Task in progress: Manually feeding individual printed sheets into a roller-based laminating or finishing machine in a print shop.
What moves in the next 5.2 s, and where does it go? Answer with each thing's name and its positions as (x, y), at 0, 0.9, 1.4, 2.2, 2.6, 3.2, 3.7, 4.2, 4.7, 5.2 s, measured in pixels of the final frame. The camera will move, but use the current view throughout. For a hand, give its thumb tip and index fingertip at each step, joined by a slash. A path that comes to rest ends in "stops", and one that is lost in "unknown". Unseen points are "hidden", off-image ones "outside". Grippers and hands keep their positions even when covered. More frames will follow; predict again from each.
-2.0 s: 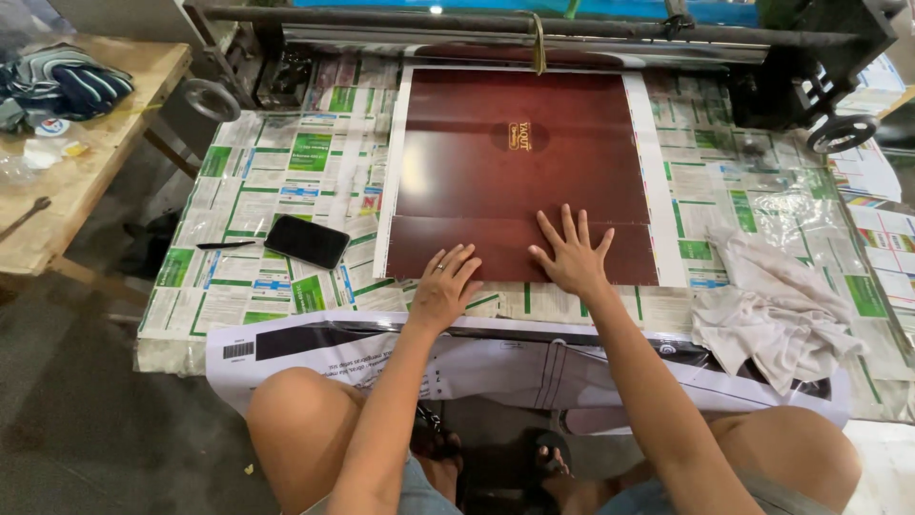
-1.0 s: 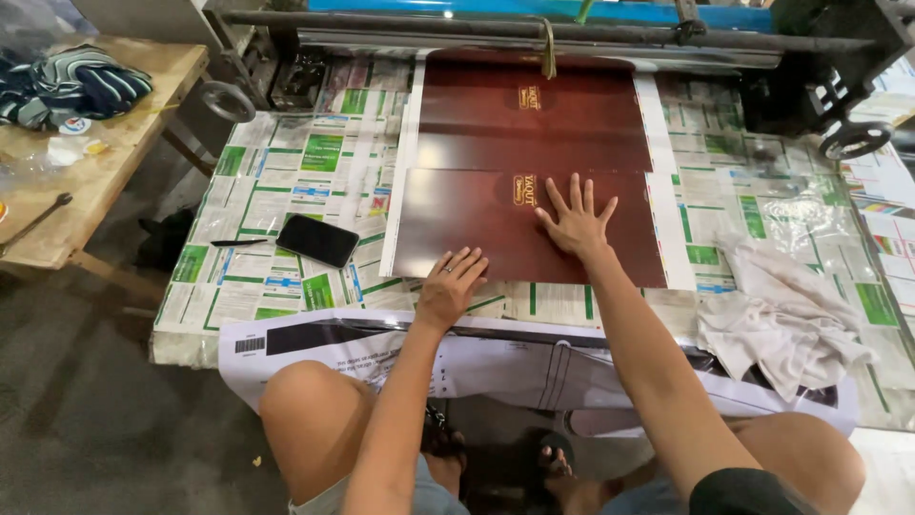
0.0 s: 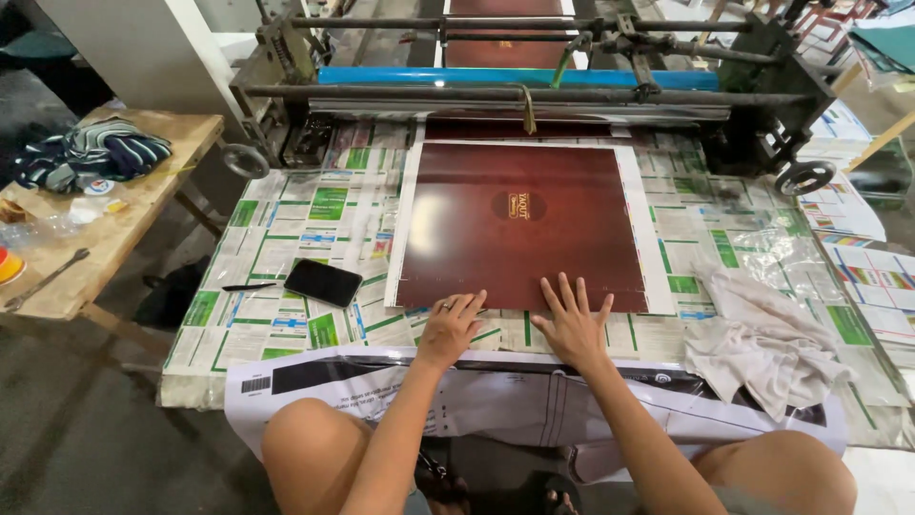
maroon printed sheet with gold logo: (520, 209) (508, 179) (509, 148) hidden hidden hidden hidden hidden hidden hidden
maroon printed sheet with gold logo: hidden (500, 255) (500, 255) (531, 225) (518, 217) (510, 181) (509, 165) (524, 152) (524, 152) hidden
maroon printed sheet with gold logo: hidden hidden hidden (512, 290) (512, 290) (512, 290) (512, 290) (518, 246) (511, 226) (509, 199)
right hand: (531, 318)/(545, 280) (526, 281)/(539, 247) (519, 283)/(531, 248) (535, 315)/(536, 289) (526, 322)/(536, 286) (524, 282)/(535, 248) (521, 263)/(533, 230) (528, 338)/(528, 296) (533, 313)/(538, 284) (527, 297)/(538, 261)

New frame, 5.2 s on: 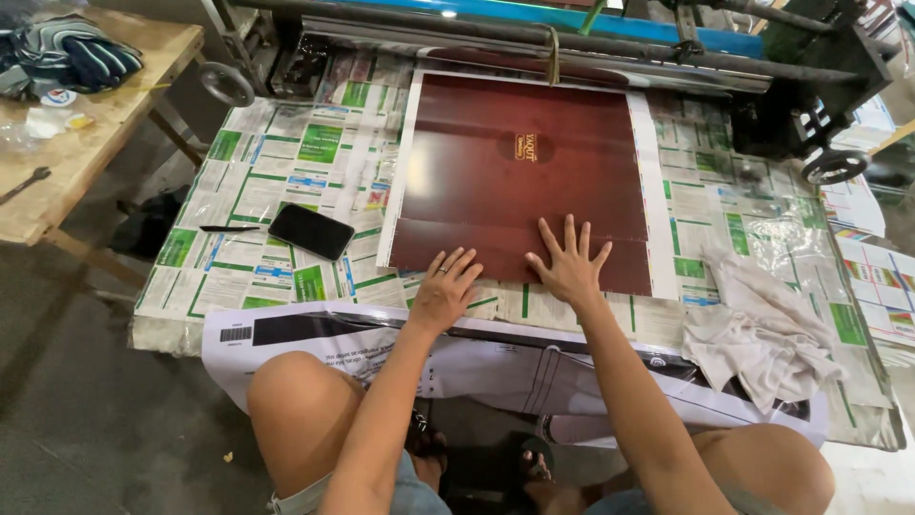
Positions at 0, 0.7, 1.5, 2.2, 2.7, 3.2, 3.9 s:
maroon printed sheet with gold logo: (526, 149) (523, 129) (538, 105) hidden hidden hidden hidden
maroon printed sheet with gold logo: (512, 257) (512, 257) (527, 200) (531, 183) (535, 149) (533, 133) (540, 103)
maroon printed sheet with gold logo: hidden hidden hidden (517, 262) (517, 262) (517, 262) (524, 201)
right hand: (528, 257)/(542, 220) (528, 237)/(545, 200) (544, 289)/(534, 259) (532, 298)/(549, 260) (534, 252)/(552, 217) (531, 239)/(550, 203) (526, 296)/(538, 250)

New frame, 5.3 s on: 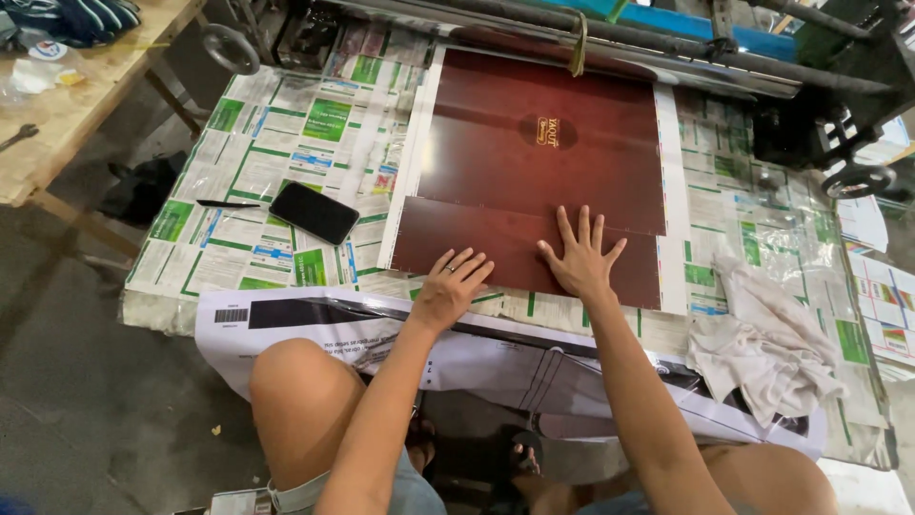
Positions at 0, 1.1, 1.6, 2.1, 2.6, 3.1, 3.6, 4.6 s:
maroon printed sheet with gold logo: (546, 134) (582, 88) (582, 88) hidden hidden hidden hidden hidden
maroon printed sheet with gold logo: (522, 250) (522, 250) (536, 198) (547, 174) (549, 153) (552, 118) (556, 93) hidden
maroon printed sheet with gold logo: hidden hidden hidden (538, 269) (538, 269) (538, 269) (538, 269) (552, 162)
left hand: (483, 285)/(489, 263) (482, 281)/(485, 263) (482, 276)/(486, 266) (483, 292)/(488, 270) (485, 296)/(489, 271) (483, 295)/(486, 269) (484, 288)/(482, 265) (468, 271)/(474, 246)
right hand: (539, 245)/(562, 209) (527, 272)/(548, 226) (542, 304)/(528, 254) (560, 271)/(563, 249) (538, 261)/(558, 225) (536, 225)/(557, 189) (527, 257)/(544, 213) (537, 279)/(559, 239)

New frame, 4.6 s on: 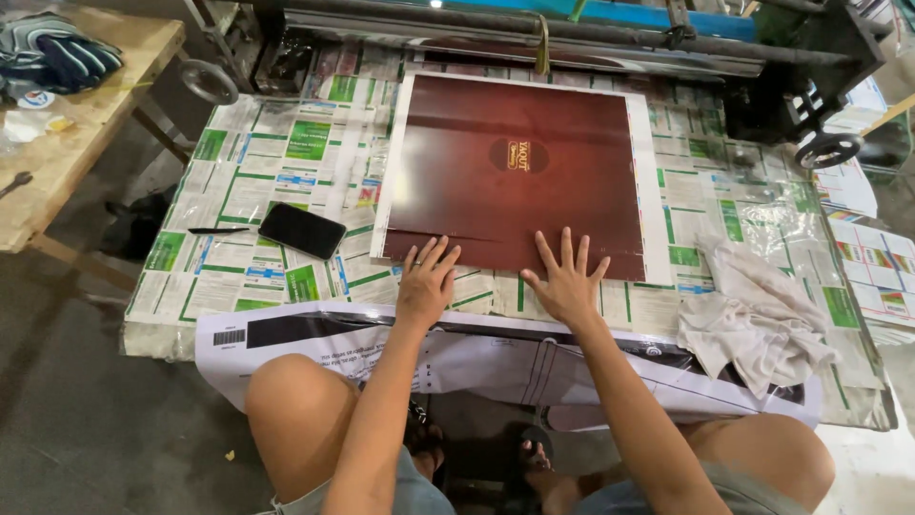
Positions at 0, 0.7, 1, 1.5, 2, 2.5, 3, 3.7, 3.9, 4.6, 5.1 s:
maroon printed sheet with gold logo: (519, 157) (519, 125) (521, 119) (520, 88) (537, 87) hidden hidden hidden hidden hidden hidden
maroon printed sheet with gold logo: (508, 257) (508, 257) (508, 257) (508, 257) (525, 190) (522, 170) (520, 137) (519, 114) (520, 102) (523, 82) hidden
maroon printed sheet with gold logo: hidden hidden hidden hidden hidden (511, 251) (511, 251) (511, 251) (511, 251) (518, 181) (517, 171)
left hand: (453, 271)/(457, 247) (445, 270)/(451, 247) (442, 272)/(451, 248) (445, 267)/(448, 245) (451, 269)/(455, 252) (452, 279)/(454, 256) (456, 282)/(453, 260) (453, 282)/(452, 255) (453, 281)/(452, 257) (468, 292)/(470, 266) (464, 285)/(467, 259)
right hand: (522, 273)/(540, 234) (525, 237)/(542, 199) (524, 231)/(543, 193) (519, 200)/(540, 164) (536, 259)/(532, 240) (519, 288)/(533, 249) (518, 249)/(534, 211) (518, 223)/(535, 186) (517, 218)/(534, 183) (541, 232)/(544, 213) (523, 287)/(537, 249)

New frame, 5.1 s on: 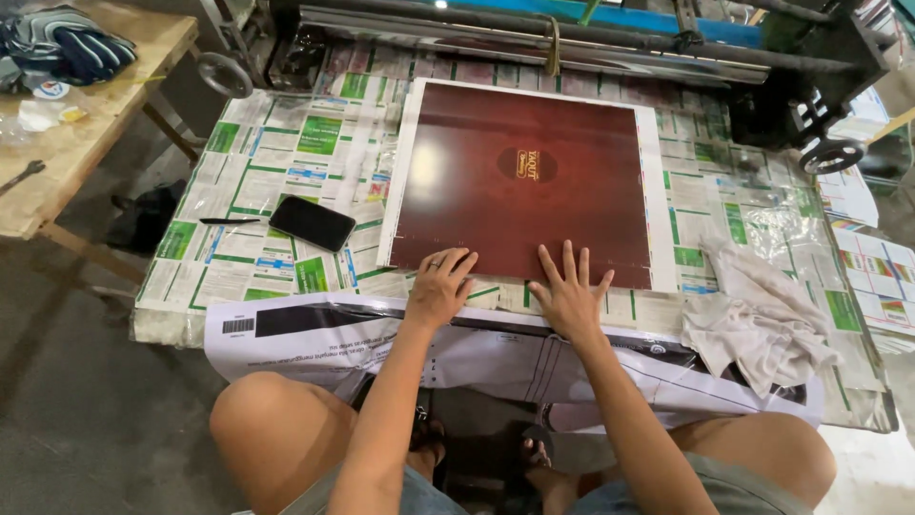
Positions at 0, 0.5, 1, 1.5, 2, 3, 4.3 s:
maroon printed sheet with gold logo: (528, 167) (530, 128) (528, 114) (535, 85) (535, 85) hidden hidden
maroon printed sheet with gold logo: (515, 266) (515, 266) (515, 266) (515, 266) (529, 188) (534, 135) (533, 96)
right hand: (529, 284)/(543, 247) (530, 238)/(543, 202) (528, 223)/(542, 188) (517, 262)/(530, 221) (542, 263)/(535, 238) (531, 234)/(544, 203) (521, 283)/(534, 237)

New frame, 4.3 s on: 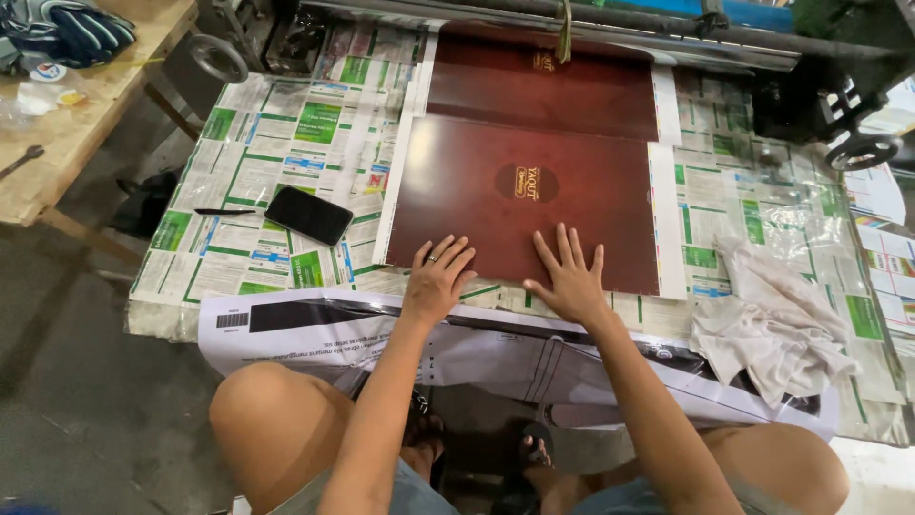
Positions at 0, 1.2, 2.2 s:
maroon printed sheet with gold logo: (526, 187) (533, 150) (538, 93)
right hand: (525, 281)/(540, 233) (532, 263)/(547, 227) (529, 194)/(549, 158)

